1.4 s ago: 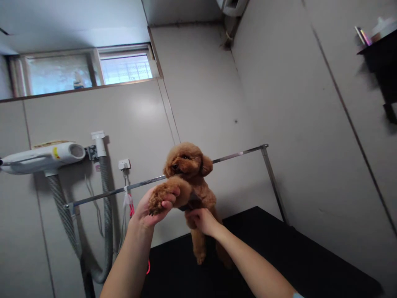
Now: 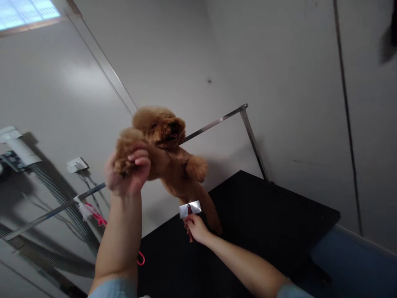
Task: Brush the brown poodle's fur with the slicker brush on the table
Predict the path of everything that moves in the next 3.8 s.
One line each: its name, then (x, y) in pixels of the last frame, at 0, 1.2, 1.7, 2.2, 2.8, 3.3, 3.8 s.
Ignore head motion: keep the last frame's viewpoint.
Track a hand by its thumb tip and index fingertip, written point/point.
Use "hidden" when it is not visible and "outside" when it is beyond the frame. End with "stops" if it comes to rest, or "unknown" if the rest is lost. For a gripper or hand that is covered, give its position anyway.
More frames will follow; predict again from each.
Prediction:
brown poodle: (172, 164) (165, 202) hidden hidden (183, 218) (178, 220) (176, 220)
slicker brush with red handle: (190, 211) (192, 223) (229, 247) (190, 247) (181, 246) (172, 254) (164, 240)
left hand: (125, 150)/(128, 145) (88, 271)/(85, 267) unknown
right hand: (187, 215)/(181, 216) (198, 236)/(193, 237) (227, 260)/(225, 260) (196, 259)/(192, 266) (187, 257)/(180, 261) (183, 256)/(177, 262) (178, 254)/(171, 261)

